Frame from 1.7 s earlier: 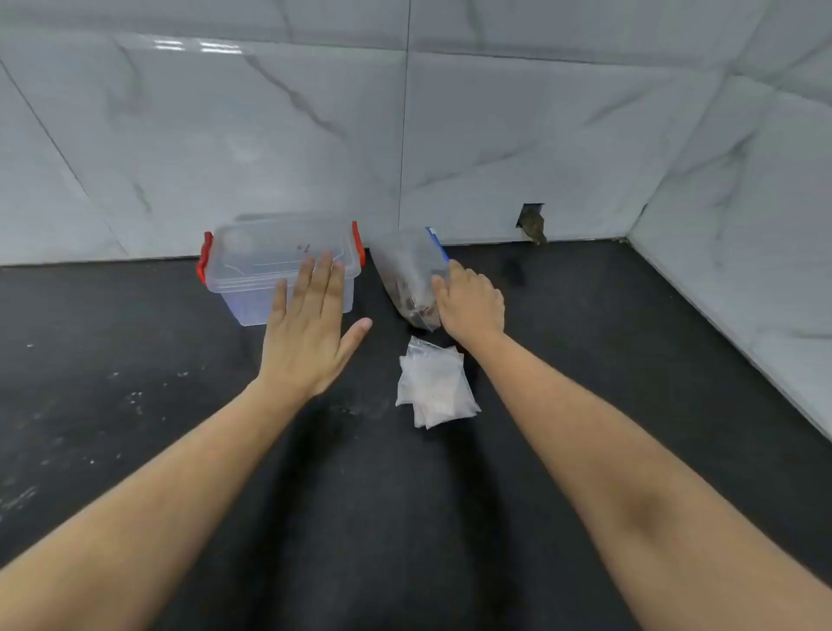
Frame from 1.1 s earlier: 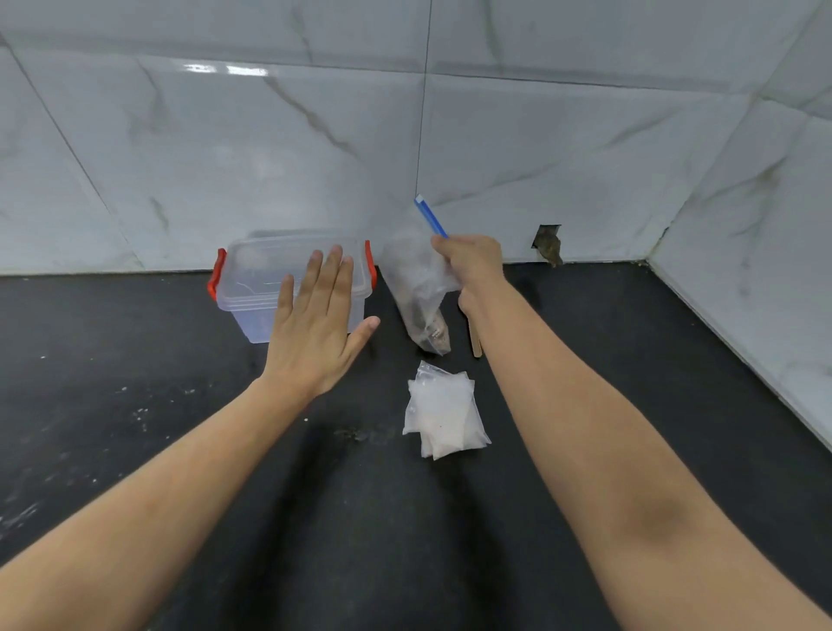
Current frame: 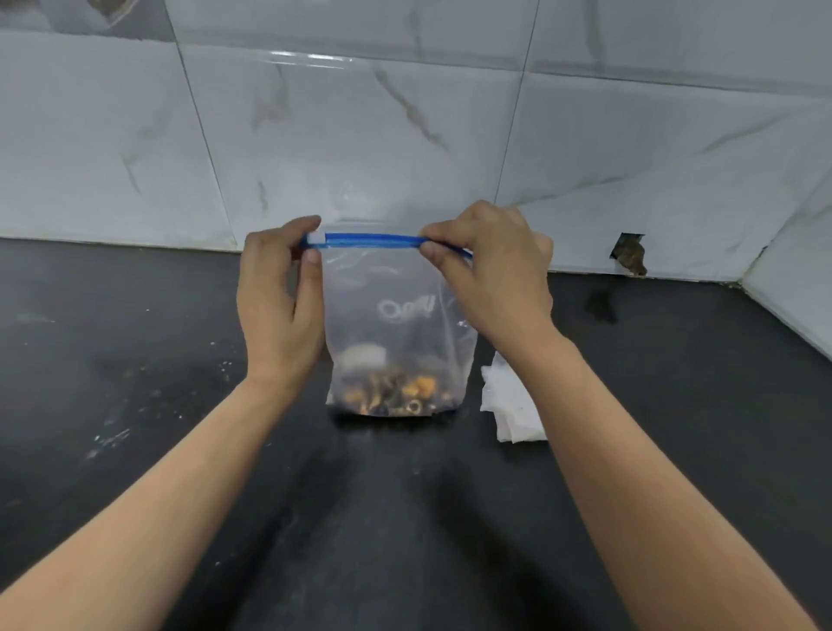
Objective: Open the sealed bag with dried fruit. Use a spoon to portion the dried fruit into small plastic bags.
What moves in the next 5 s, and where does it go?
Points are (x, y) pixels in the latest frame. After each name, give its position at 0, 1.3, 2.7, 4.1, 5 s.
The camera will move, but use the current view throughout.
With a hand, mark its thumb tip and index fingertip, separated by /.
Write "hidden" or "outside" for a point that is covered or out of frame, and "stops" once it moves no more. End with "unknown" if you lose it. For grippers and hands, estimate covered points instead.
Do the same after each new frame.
large blue-zip bag of dried fruit: (397, 325) (379, 437) (392, 413) (378, 419) (404, 441)
wooden spoon: (547, 324) (547, 324) (547, 324) (547, 324) (549, 299)
left hand: (306, 249)/(308, 218) (302, 350)/(313, 342) (380, 404)/(378, 362) (376, 381)/(392, 360) (363, 377)/(384, 370)
right hand: (426, 231)/(411, 231) (479, 338)/(482, 301) (401, 394)/(387, 352) (391, 392)/(370, 380) (577, 332)/(569, 325)

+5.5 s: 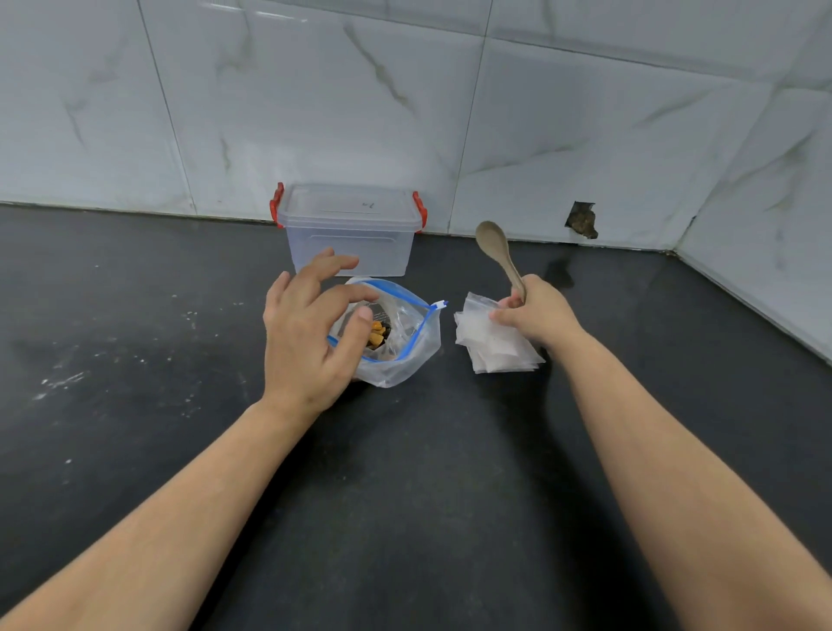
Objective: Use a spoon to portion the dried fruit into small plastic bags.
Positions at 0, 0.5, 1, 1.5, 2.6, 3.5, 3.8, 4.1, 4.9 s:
wooden spoon: (502, 259) (482, 195) (401, 184) (366, 181) (400, 328) (401, 345) (402, 338) (420, 316) (355, 260)
small clear plastic bag: (491, 328) (446, 271) (368, 284) (355, 276) (333, 309) (340, 311) (330, 305) (334, 301) (341, 289)
left hand: (360, 300)/(374, 299) (376, 297)/(374, 261) (372, 310)/(329, 220) (378, 314)/(312, 202) (378, 321)/(322, 289) (362, 323)/(342, 291) (358, 328)/(331, 287) (364, 328)/(332, 272) (373, 310)/(346, 257)
right hand: (492, 313)/(508, 303) (467, 265)/(490, 265) (373, 270)/(409, 271) (355, 291)/(396, 269) (419, 299)/(410, 297) (429, 334)/(426, 349) (434, 324)/(436, 341) (448, 300)/(463, 315) (367, 234)/(373, 237)

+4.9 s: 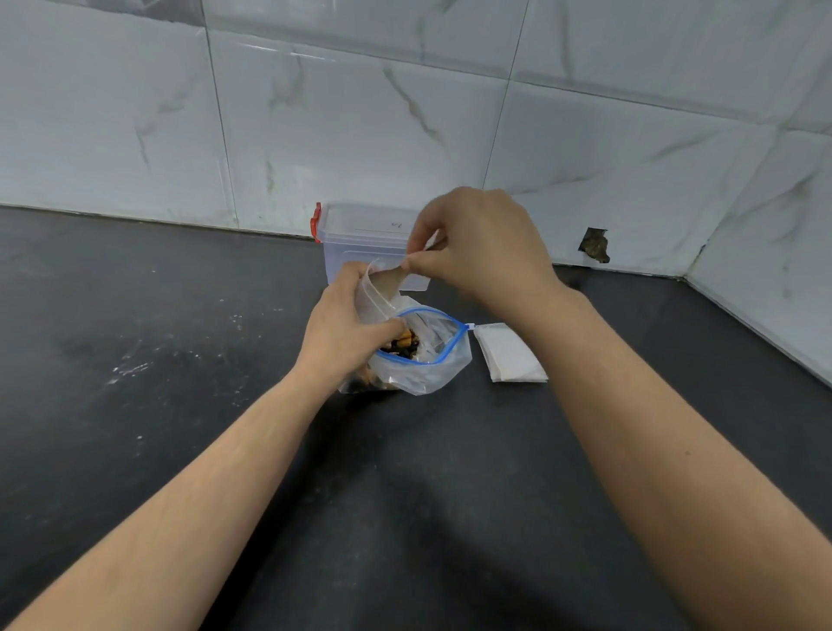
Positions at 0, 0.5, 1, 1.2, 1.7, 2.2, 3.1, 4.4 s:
wooden spoon: (397, 273) (426, 343) (426, 355) (431, 358) (453, 335) (403, 291) (419, 359) (432, 355)
small clear plastic bag: (374, 299) (361, 318) (372, 308) (375, 310) (367, 309) (374, 306) (358, 314) (361, 317)
left hand: (405, 318)/(383, 271) (389, 338)/(356, 311) (400, 337)/(374, 290) (397, 342)/(376, 292) (396, 335)/(367, 288) (402, 336)/(380, 281) (383, 360)/(360, 300) (386, 352)/(360, 291)
right hand: (408, 252)/(413, 254) (457, 310)/(448, 313) (444, 336)/(447, 343) (455, 347)/(455, 363) (494, 327)/(476, 338) (421, 264)/(422, 276) (441, 331)/(444, 336) (460, 336)/(457, 353)

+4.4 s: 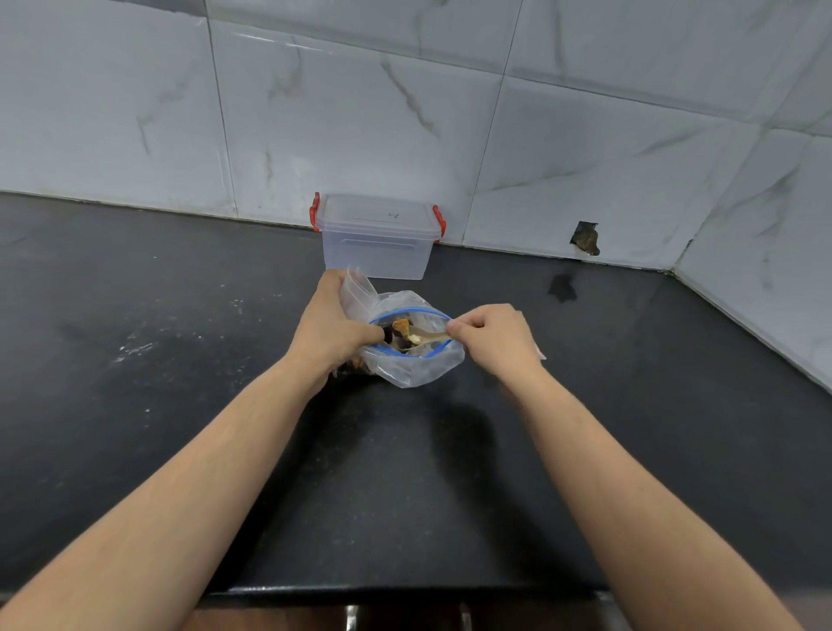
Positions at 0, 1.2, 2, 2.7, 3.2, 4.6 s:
wooden spoon: (426, 337) (384, 261) (424, 348) stops
small clear plastic bag: (359, 301) (362, 287) (335, 258) (408, 266) (407, 269) (365, 249)
left hand: (383, 334)/(358, 276) (396, 314)/(369, 256) (346, 229)/(343, 234) (381, 226)/(383, 227) (389, 233)/(387, 237) (346, 206)/(349, 208)
right hand: (453, 320)/(450, 336) (404, 232)/(399, 242) (438, 290)/(451, 290) (439, 223)/(426, 232) (424, 234)/(421, 235) (396, 221)/(385, 225)

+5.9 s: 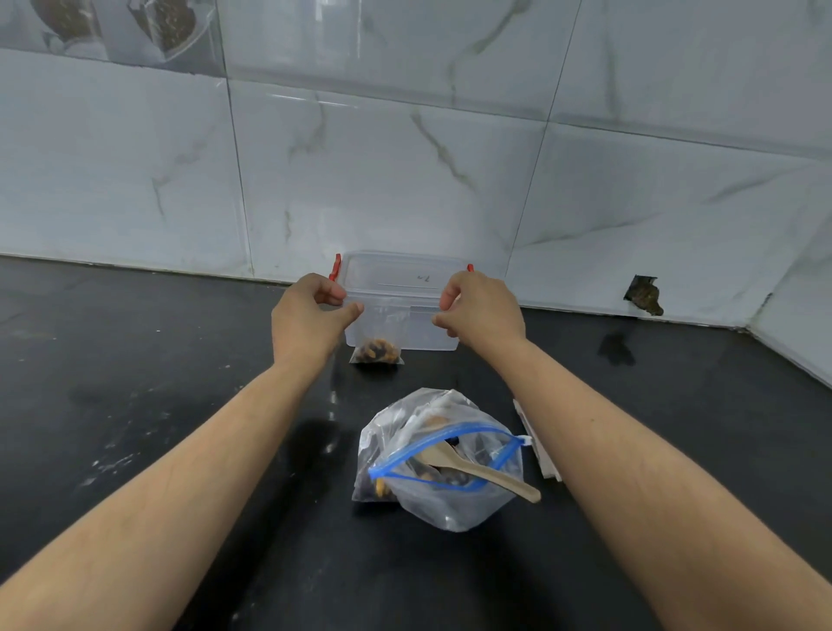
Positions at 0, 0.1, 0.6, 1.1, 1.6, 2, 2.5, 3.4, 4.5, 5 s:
wooden spoon: (474, 470) (474, 470) (474, 470) (474, 470) (474, 470) (474, 470) (474, 470) (474, 470) (453, 471) (456, 473)
small clear plastic bag: hidden (546, 437) (550, 435) (558, 365) (476, 369) (448, 355) (430, 358) (400, 372) (370, 396) (396, 414)
left hand: (358, 300)/(344, 295) (364, 308)/(353, 302) (435, 379)/(436, 375) (447, 370)/(454, 352) (426, 363)/(433, 362) (452, 373)/(447, 369) (411, 376)/(414, 337) (394, 406)/(378, 321) (401, 431)/(370, 370) (402, 471)/(404, 378)
right hand: (439, 314)/(443, 309) (460, 322)/(463, 318) (541, 462)/(568, 455) (604, 372)/(577, 369) (524, 346)/(519, 339) (456, 349)/(440, 366) (483, 363)/(475, 368) (477, 392)/(467, 386) (494, 458)/(481, 445) (485, 459)/(480, 472)

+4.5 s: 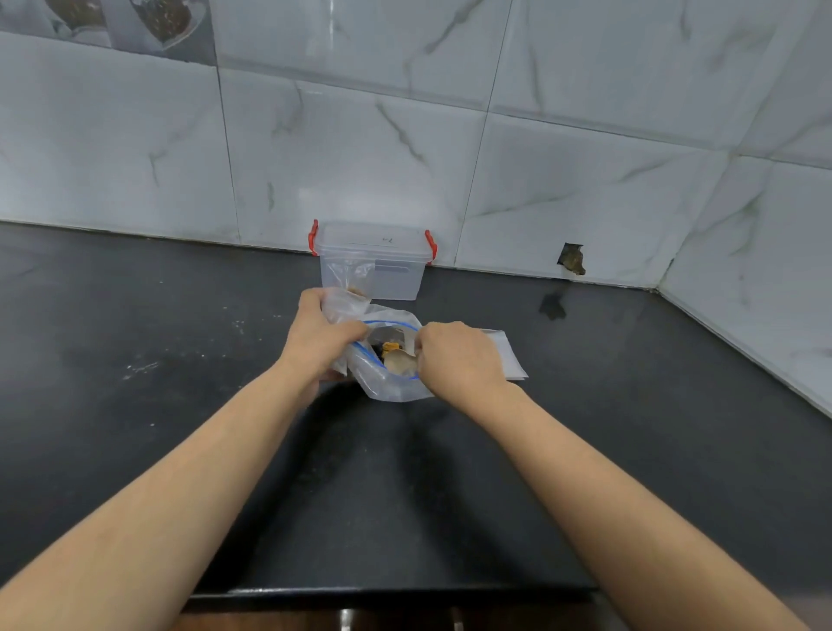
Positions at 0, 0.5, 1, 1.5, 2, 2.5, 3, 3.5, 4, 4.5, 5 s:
large blue-zip bag of dried fruit: (387, 358) (392, 370) (392, 367) (392, 367) (394, 364) (391, 364) (382, 361) (387, 370) (389, 371) stops
wooden spoon: (403, 362) (407, 369) (422, 360) (401, 307) (365, 286) (392, 265) (397, 350) (404, 369) (413, 370) (432, 332) (377, 304)
small clear plastic bag: (342, 310) (362, 324) (343, 323) (343, 319) (346, 315) (330, 311) (326, 340) (343, 331) (336, 334) (334, 329) (344, 323)
left hand: (365, 332)/(342, 293) (366, 362)/(367, 300) (384, 346)/(363, 293) (391, 342)/(364, 274) (392, 328)/(359, 274) (380, 315)/(330, 282) (352, 357)/(321, 330) (365, 356)/(352, 308) (364, 355)/(344, 308) (376, 346)/(348, 291) (386, 345)/(357, 289)
right hand: (431, 349)/(424, 345) (427, 358)/(425, 369) (448, 349)/(440, 365) (422, 294)/(415, 303) (382, 277)/(369, 271) (418, 243)/(417, 259) (411, 328)/(412, 332) (429, 360)/(420, 372) (443, 361)/(438, 364) (465, 320)/(463, 325) (400, 288)/(399, 296)

